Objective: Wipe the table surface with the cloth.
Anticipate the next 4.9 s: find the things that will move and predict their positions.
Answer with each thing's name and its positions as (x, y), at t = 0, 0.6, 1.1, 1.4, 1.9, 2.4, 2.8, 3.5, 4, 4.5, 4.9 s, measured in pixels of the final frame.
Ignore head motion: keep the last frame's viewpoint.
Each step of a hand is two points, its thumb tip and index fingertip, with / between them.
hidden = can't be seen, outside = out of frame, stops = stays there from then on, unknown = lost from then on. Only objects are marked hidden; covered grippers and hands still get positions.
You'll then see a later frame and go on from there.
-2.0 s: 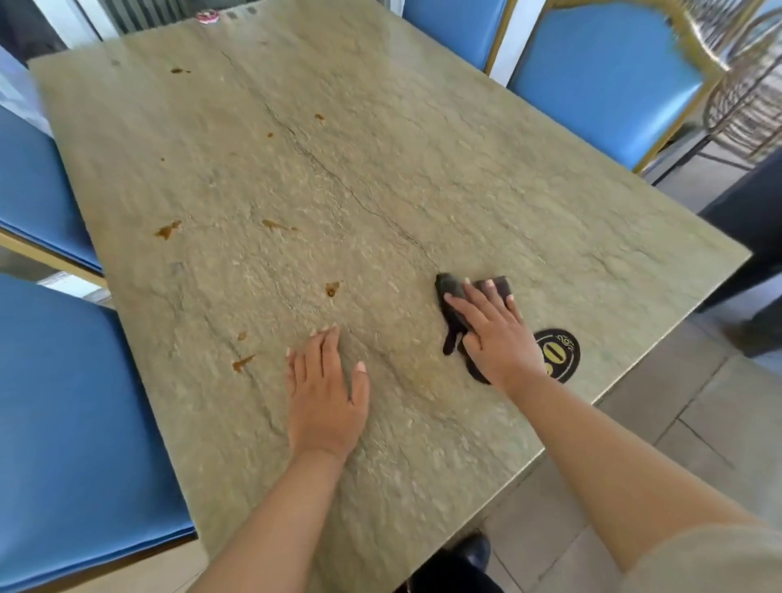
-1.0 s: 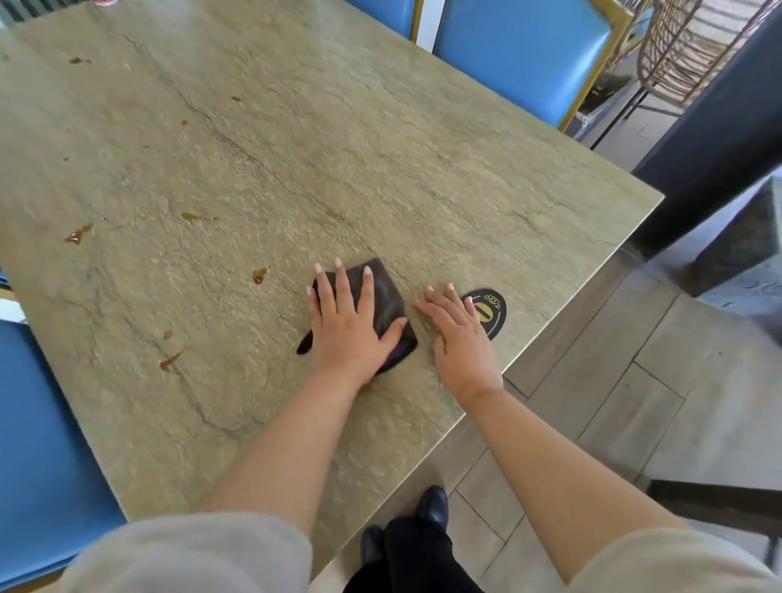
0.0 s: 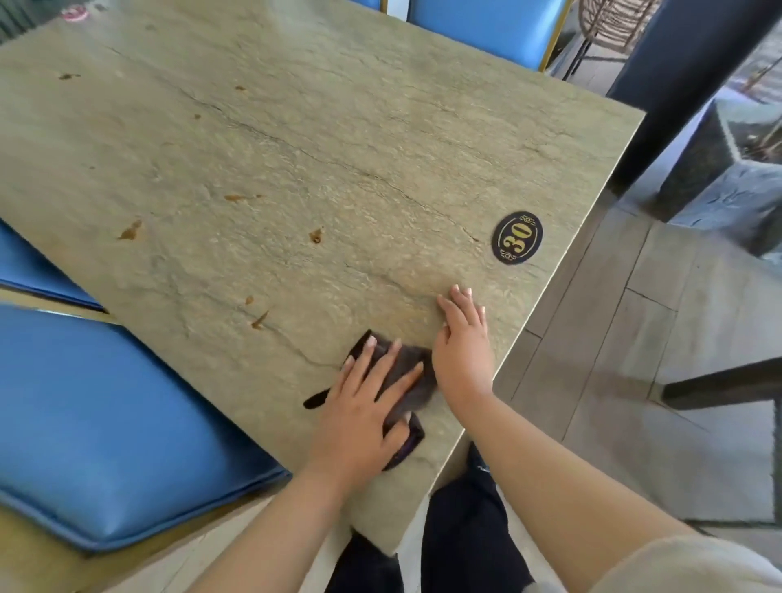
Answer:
dark cleaning cloth: (382, 394) (381, 460) (355, 423) (347, 429) (362, 334) (340, 240) (357, 296) (272, 244) (222, 234) (282, 211) (315, 146)
left hand: (400, 416)/(415, 365) (397, 489)/(420, 434) (382, 437)/(382, 382) (362, 447)/(381, 398) (373, 357)/(406, 328) (362, 249)/(362, 215) (345, 259)/(366, 231) (250, 217)/(253, 204) (195, 180)/(220, 186) (223, 163)/(238, 141) (217, 157)/(233, 131)
right hand: (452, 323)/(445, 293) (439, 333)/(434, 304) (432, 378)/(424, 343) (434, 382)/(420, 352) (432, 314)/(433, 281) (429, 300)/(437, 273) (385, 286)/(402, 269) (264, 241)/(274, 206) (220, 227)/(234, 199) (268, 193)/(305, 182) (297, 136)/(323, 120)

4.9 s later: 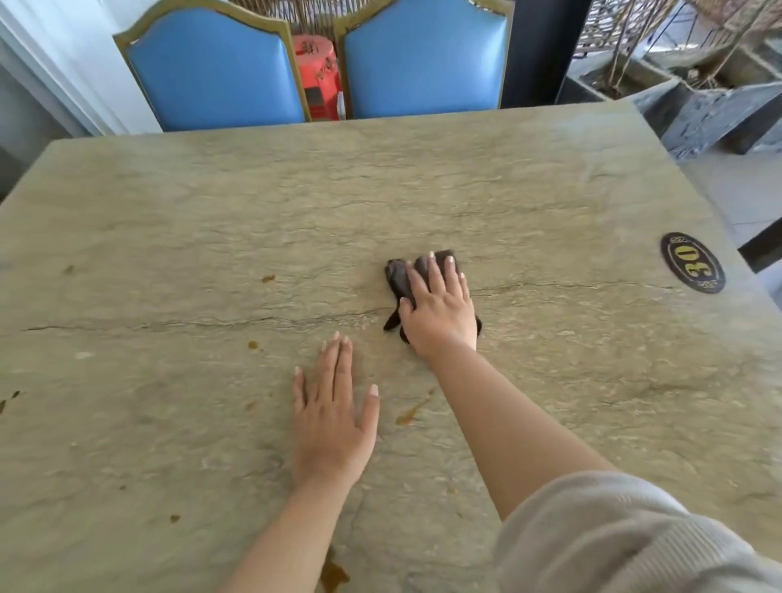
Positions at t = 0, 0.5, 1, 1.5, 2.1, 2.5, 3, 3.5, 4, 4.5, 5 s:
dark cleaning cloth: (429, 293) (433, 357) (387, 392) (395, 276) (331, 283) (241, 347) (173, 411) (153, 396) (105, 389) (185, 279) (73, 371)
left hand: (366, 384)/(341, 339) (360, 390)/(339, 338) (252, 404)/(266, 367) (239, 346)/(222, 316) (222, 345)/(212, 309) (187, 342)/(179, 309) (100, 420)/(104, 378) (82, 423)/(90, 376) outside outside/(6, 340) (4, 378)/(19, 346)
right hand: (405, 294)/(413, 260) (423, 355)/(413, 312) (356, 381)/(392, 343) (369, 267)/(406, 247) (318, 284)/(310, 253) (234, 360)/(206, 343) (156, 434)/(144, 395) (133, 404)/(134, 351) (86, 388)/(107, 340) (163, 272)/(193, 244) (76, 342)/(87, 317)

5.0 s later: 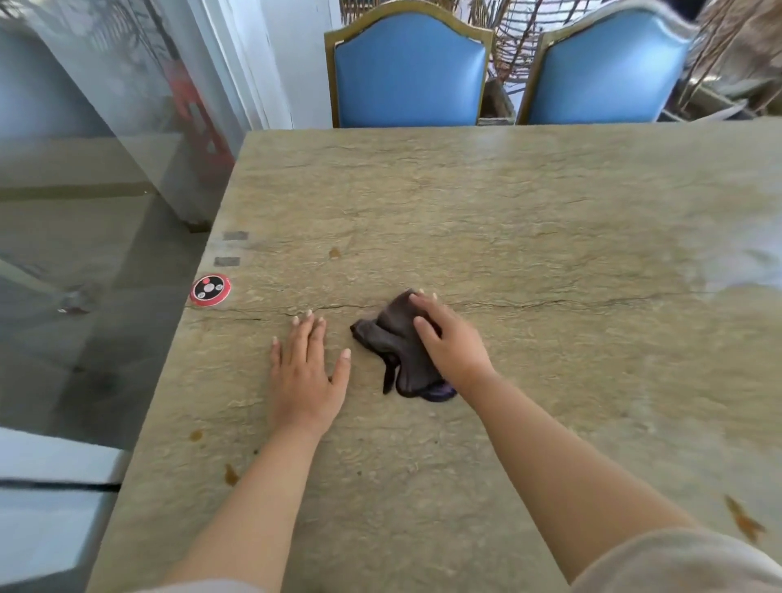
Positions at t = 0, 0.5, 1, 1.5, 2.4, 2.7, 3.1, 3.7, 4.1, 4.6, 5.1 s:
dark cleaning cloth: (408, 346) (398, 313) (361, 263) (315, 315) (307, 302) (333, 342) (328, 314) (220, 367) (246, 416) (244, 510) (337, 504)
left hand: (344, 351)/(321, 323) (424, 331)/(426, 295) (394, 280)/(396, 253) (339, 329)/(347, 302) (335, 305)/(335, 276) (336, 353)/(347, 321) (205, 410)/(208, 379) (174, 483)/(147, 430) (154, 489)/(138, 434) (119, 554)/(149, 480) (227, 517)/(232, 460)
right hand: (419, 317)/(412, 295) (474, 339)/(462, 306) (420, 307)/(436, 283) (410, 309)/(423, 281) (404, 349)/(405, 314) (407, 342)/(407, 315) (309, 322)/(316, 283) (211, 382)/(186, 340) (249, 426)/(207, 399) (249, 522)/(197, 504) (341, 519)/(299, 478)

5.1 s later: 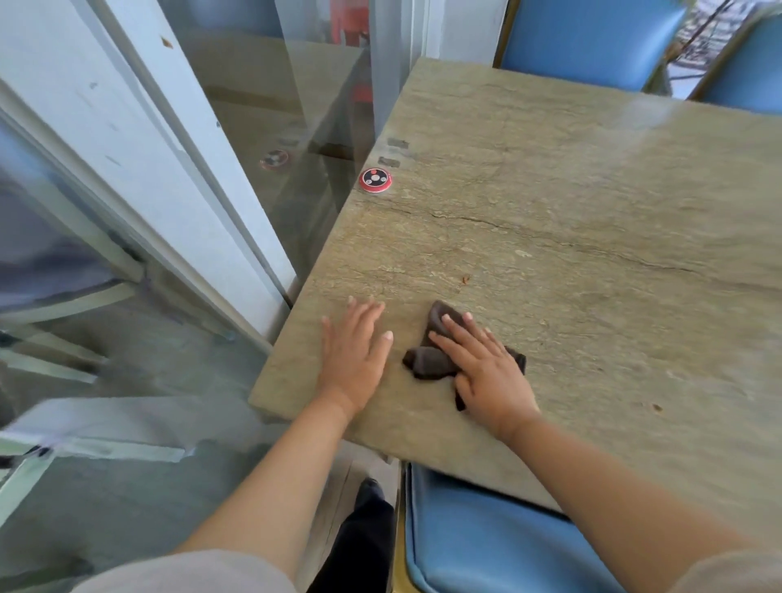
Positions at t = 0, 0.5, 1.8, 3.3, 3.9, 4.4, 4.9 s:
dark cleaning cloth: (459, 355) (429, 344) (530, 328) (530, 359) (601, 366) (615, 371) (650, 373)
left hand: (385, 331)/(384, 302) (385, 316)/(378, 272) (469, 316)/(460, 281) (471, 331)/(481, 300) (533, 352)/(519, 311) (537, 354)/(531, 318) (590, 369)/(576, 335)
right hand: (459, 366)/(435, 326) (415, 355)/(395, 318) (510, 333)/(516, 292) (510, 374)/(503, 334) (575, 378)/(572, 336) (593, 382)/(586, 341) (628, 378)/(632, 339)

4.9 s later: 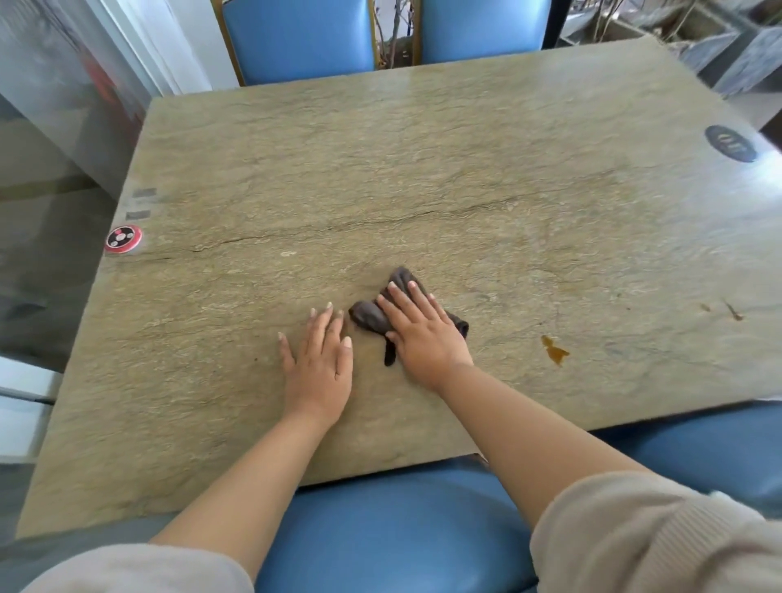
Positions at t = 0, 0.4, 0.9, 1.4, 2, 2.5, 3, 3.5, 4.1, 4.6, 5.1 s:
dark cleaning cloth: (407, 315) (450, 334) (416, 353) (473, 352) (488, 277) (485, 273) (512, 335) (402, 337) (384, 398) (502, 317) (557, 296)
left hand: (344, 337)/(339, 309) (363, 348)/(354, 310) (465, 362)/(422, 311) (500, 380)/(517, 336) (505, 288)/(520, 258) (505, 281)/(517, 249) (462, 293)/(471, 270) (372, 277)/(377, 271) (374, 295)/(392, 281) (479, 285)/(476, 250) (521, 280)/(512, 247)
right hand: (391, 328)/(385, 292) (436, 338)/(436, 297) (554, 302)/(533, 274) (646, 308)/(648, 299) (640, 299)/(648, 299) (652, 333)/(653, 297) (495, 320)/(510, 285) (373, 341)/(377, 293) (385, 433)/(356, 403) (491, 321)/(476, 289) (560, 300)/(533, 276)

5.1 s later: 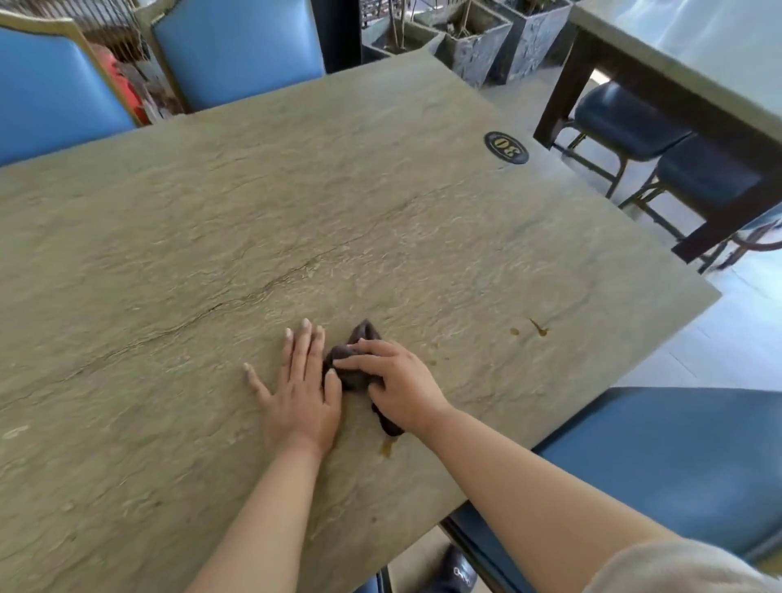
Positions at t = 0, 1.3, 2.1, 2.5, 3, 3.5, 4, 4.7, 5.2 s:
dark cleaning cloth: (371, 373) (391, 381) (395, 540) outside (311, 461) (296, 407) (300, 491) (330, 415) (406, 379)
left hand: (327, 370)/(315, 326) (328, 364)/(321, 328) (312, 453)/(310, 407) (261, 454)/(279, 419) (227, 481)/(223, 433) (363, 420)/(326, 362) (332, 537)/(326, 448) (379, 429)/(372, 376) (449, 376)/(427, 334)
right hand: (375, 377)/(340, 359) (405, 382)/(363, 362) (413, 526)/(363, 529) (386, 576)/outside (308, 475)/(283, 416) (432, 430)/(417, 374) (435, 430)/(415, 371) (454, 370)/(438, 357) (497, 313)/(453, 299)

